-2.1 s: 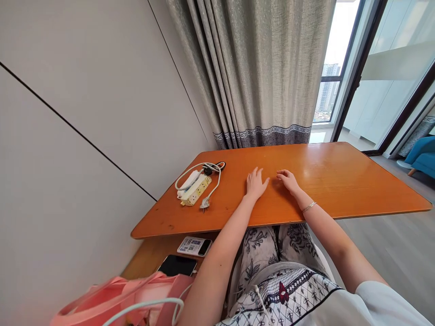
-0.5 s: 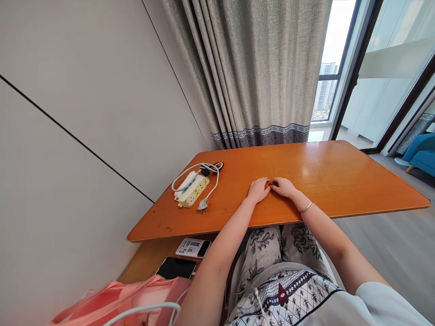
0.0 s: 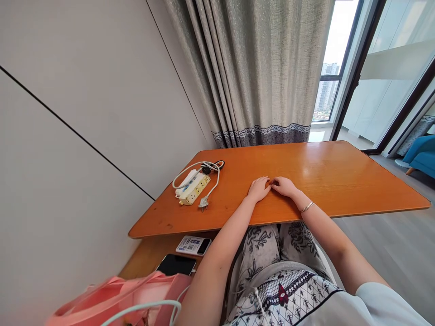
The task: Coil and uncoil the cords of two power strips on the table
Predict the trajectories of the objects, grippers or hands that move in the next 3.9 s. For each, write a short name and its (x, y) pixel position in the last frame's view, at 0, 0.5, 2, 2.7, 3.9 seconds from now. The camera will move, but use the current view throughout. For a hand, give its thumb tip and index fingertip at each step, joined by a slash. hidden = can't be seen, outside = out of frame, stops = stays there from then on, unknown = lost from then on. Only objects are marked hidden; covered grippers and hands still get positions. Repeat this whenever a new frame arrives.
cream power strip with black cord: (195, 189) (195, 189) (195, 189) (199, 189) (237, 181)
white power strip with white cord: (188, 182) (188, 182) (188, 182) (195, 175) (234, 169)
left hand: (270, 185)/(271, 180) (270, 185)/(271, 180) (270, 185)/(270, 179) (204, 175)/(186, 163) (240, 181)/(232, 168)

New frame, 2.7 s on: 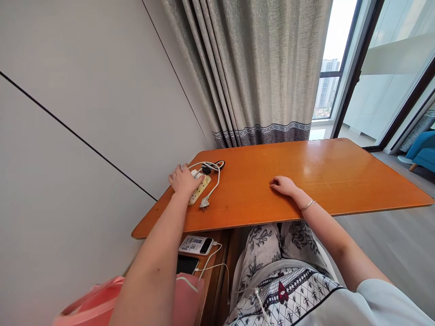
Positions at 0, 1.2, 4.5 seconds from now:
cream power strip with black cord: (199, 189) (237, 181) (262, 179)
white power strip with white cord: (194, 176) (234, 169) (259, 172)
left hand: (204, 175)/(186, 164) (240, 180)/(231, 167) (262, 183)/(257, 168)

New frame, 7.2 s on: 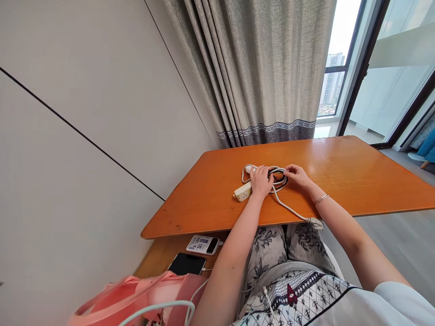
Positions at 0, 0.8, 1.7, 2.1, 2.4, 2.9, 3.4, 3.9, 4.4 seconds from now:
white power strip with white cord: (251, 170) (251, 170) (254, 168) (262, 166) stops
left hand: (271, 173)/(272, 170) (266, 173)/(263, 161) (271, 175)/(272, 175) (273, 177)/(272, 168) (270, 176)/(271, 173) (273, 180)/(273, 173) (274, 175)/(273, 170) (284, 181)/(286, 171) (281, 175)/(279, 164)
right hand: (283, 173)/(284, 172) (284, 173)/(286, 171) (293, 161)/(299, 156) (315, 152)/(320, 149) (302, 159)/(309, 150) (297, 162)/(296, 152) unknown

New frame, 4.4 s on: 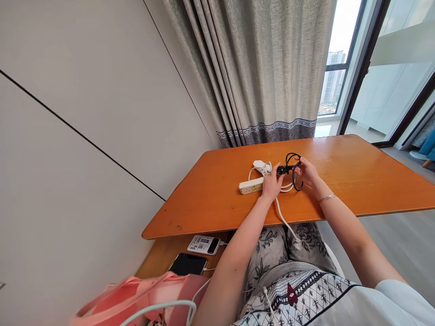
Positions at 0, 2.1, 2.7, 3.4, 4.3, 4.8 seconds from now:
left hand: (282, 174)/(279, 163) (284, 183)/(286, 176) (285, 184)/(288, 177) (285, 184)/(287, 179) (283, 184)/(285, 173) (284, 184)/(288, 173)

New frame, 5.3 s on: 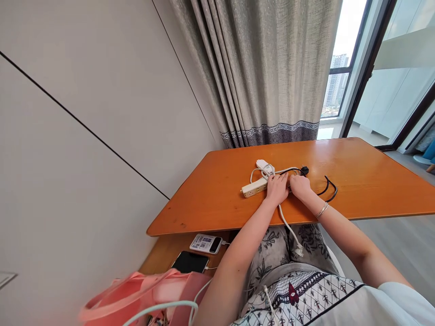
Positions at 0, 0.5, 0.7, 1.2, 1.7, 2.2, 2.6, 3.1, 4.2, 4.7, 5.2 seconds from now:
cream power strip with black cord: (255, 187) (255, 188) (256, 188) (253, 188) (253, 187) (286, 167) (309, 160) (295, 173) (270, 194) (259, 180) (238, 172)
white power strip with white cord: (264, 167) (264, 168) (264, 168) (263, 167) (264, 167) (261, 164) (252, 155) (245, 152) stops
left hand: (286, 186)/(289, 174) (286, 185)/(290, 174) (286, 184)/(290, 173) (275, 181)/(283, 177) (276, 192)/(282, 193) (266, 179)/(269, 183) (256, 168)/(258, 170) (246, 175)/(245, 176) (290, 166)/(287, 174) (232, 140)/(230, 151) (201, 147)/(203, 156)
right hand: (291, 183)/(290, 182) (306, 179)/(300, 177) (322, 173)/(316, 170) (321, 176)/(317, 175) (284, 176)/(283, 176) (297, 153)/(296, 154) (323, 136)/(321, 137) (303, 153)/(302, 149) (308, 158)/(306, 162) (323, 152)/(325, 156) (363, 146)/(363, 147)

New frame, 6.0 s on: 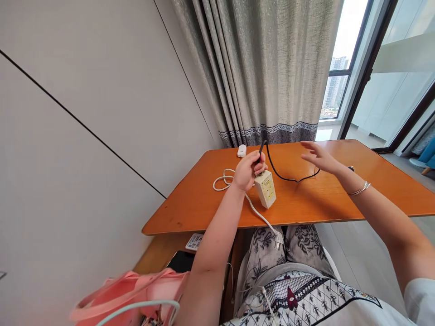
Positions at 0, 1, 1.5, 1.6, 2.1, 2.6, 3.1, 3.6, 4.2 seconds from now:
cream power strip with black cord: (266, 189) (272, 199) (272, 203) stops
left hand: (262, 150)/(262, 161) (283, 162)/(281, 168) (283, 168)/(280, 178) (282, 167)/(279, 178) (285, 163)/(283, 173) (270, 154)/(269, 169) (262, 150)/(262, 169) (269, 158)/(270, 175) (273, 158)/(270, 172)
right hand: (300, 155)/(298, 142) (286, 182)/(280, 180) (288, 169)/(284, 161) (289, 165)/(284, 162) (287, 161)/(285, 161) (299, 170)/(292, 170) (299, 177)/(294, 173) (287, 196)/(283, 185) (286, 194)/(281, 190)

